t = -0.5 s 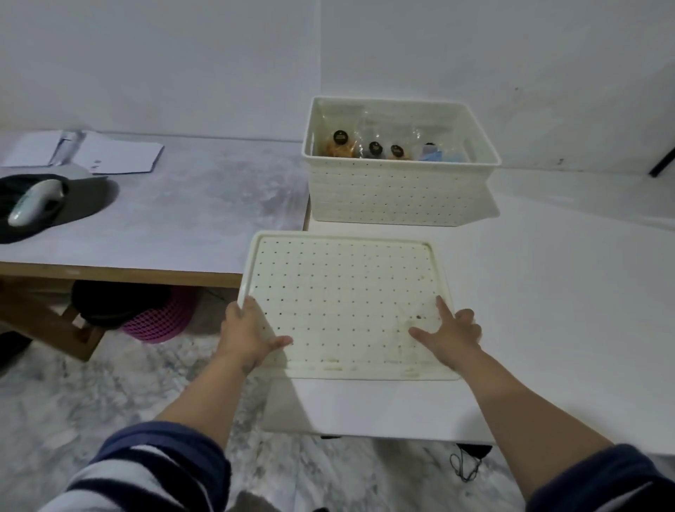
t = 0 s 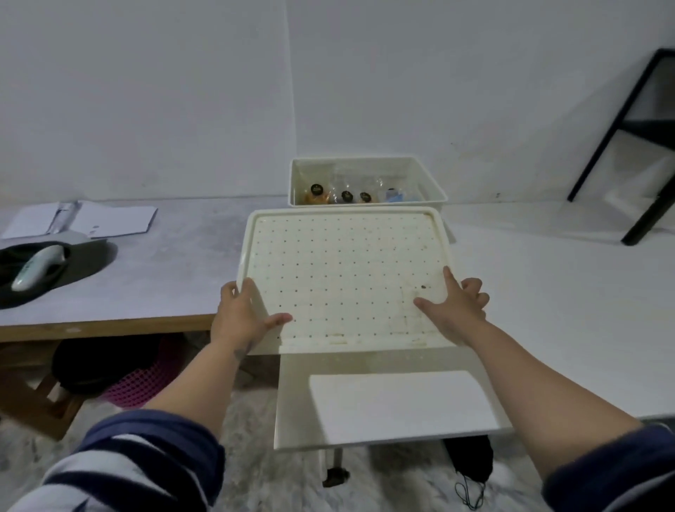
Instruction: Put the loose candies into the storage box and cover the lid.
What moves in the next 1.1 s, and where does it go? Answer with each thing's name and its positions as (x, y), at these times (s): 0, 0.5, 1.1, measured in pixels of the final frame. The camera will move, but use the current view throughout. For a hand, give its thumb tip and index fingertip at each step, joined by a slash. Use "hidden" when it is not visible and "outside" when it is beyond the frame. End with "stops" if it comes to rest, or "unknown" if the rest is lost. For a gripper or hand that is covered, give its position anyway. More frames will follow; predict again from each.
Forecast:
white perforated box lid: (348, 274) (367, 187) (363, 180)
left hand: (292, 313)/(254, 283) (320, 207)/(286, 192) (321, 191)/(293, 187)
right hand: (413, 299)/(446, 267) (427, 200)/(449, 185) (408, 184)/(424, 179)

